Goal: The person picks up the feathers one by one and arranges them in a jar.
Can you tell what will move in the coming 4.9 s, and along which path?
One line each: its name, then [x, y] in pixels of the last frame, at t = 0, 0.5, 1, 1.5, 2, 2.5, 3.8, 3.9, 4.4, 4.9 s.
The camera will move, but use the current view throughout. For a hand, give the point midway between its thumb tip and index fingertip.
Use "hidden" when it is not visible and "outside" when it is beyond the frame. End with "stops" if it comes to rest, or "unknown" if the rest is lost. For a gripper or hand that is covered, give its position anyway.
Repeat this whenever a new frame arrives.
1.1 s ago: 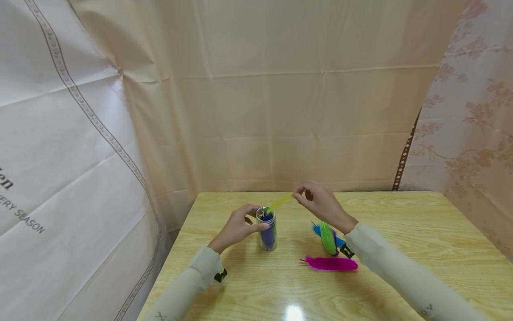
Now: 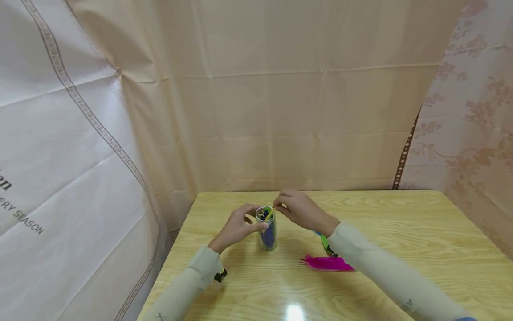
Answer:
yellow feather: [268, 218] [264, 229] [266, 235] stops
right hand: [276, 209] [268, 215] [267, 216] [280, 208] [299, 215] [315, 222] [340, 245] [340, 247] [335, 250] [331, 251]

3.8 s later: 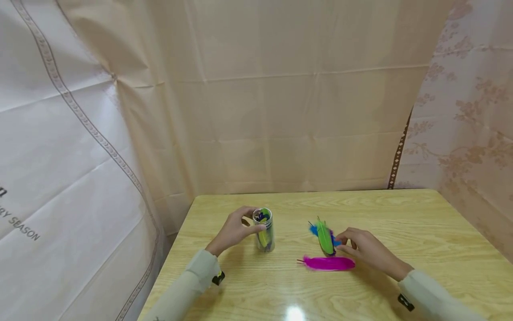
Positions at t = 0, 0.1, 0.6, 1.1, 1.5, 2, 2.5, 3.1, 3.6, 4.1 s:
green feather: [325, 238] [325, 238] [325, 238] [323, 237] [320, 241] [320, 242] [321, 241] [321, 240] [319, 230] [317, 227]
purple feather: [331, 236] [331, 236] [331, 236] [331, 235] [323, 237] [322, 237] [324, 244] stops
right hand: [336, 245] [336, 246] [331, 250] [328, 251] [335, 250] [334, 250] [339, 248] [337, 241] [337, 232] [335, 224]

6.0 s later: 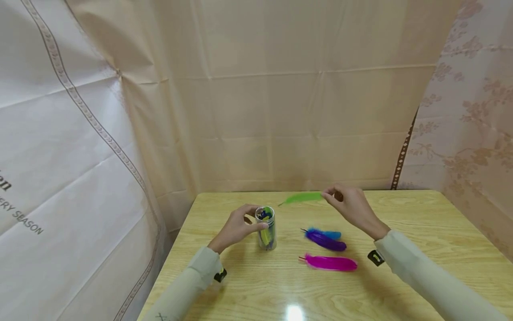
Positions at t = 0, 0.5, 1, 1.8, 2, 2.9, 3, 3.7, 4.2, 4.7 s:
green feather: [303, 197] [296, 196] [287, 199] [274, 208] [271, 210] [266, 221] [265, 222] [265, 221] [264, 223] [265, 231]
right hand: [323, 196] [316, 193] [306, 194] [291, 197] [287, 199] [269, 210] [267, 210] [266, 204] [264, 209] [261, 219]

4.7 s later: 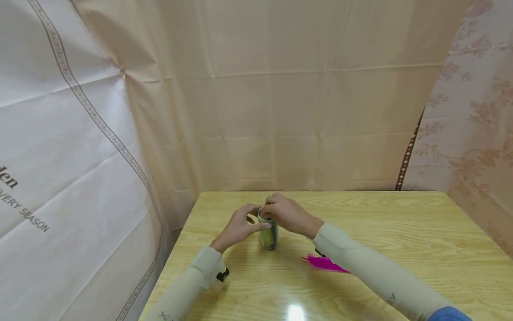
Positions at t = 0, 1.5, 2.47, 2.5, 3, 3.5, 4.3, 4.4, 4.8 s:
green feather: [269, 231] [270, 217] [270, 228] stops
right hand: [264, 218] [272, 204] [276, 209] [278, 208] [305, 212] [328, 224] [342, 242] [343, 244] [343, 248]

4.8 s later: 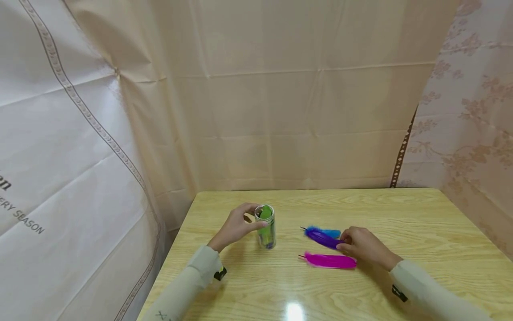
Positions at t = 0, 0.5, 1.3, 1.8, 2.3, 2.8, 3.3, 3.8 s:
purple feather: [324, 239] [323, 239] [324, 240] [322, 229] [321, 221] [316, 215] [309, 206] [300, 201]
right hand: [339, 245] [339, 246] [339, 236] [339, 225] [338, 218] [333, 212] [326, 202] [317, 197]

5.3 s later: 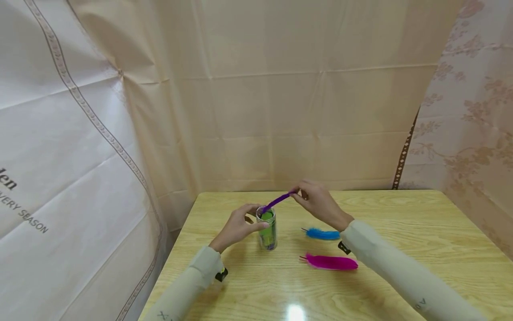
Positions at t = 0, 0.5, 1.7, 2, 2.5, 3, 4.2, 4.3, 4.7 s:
purple feather: [277, 202] [268, 208] [262, 217] stops
right hand: [291, 196] [281, 201] [262, 217] [267, 210] [294, 207] [311, 214] [334, 228] [335, 229] [337, 233]

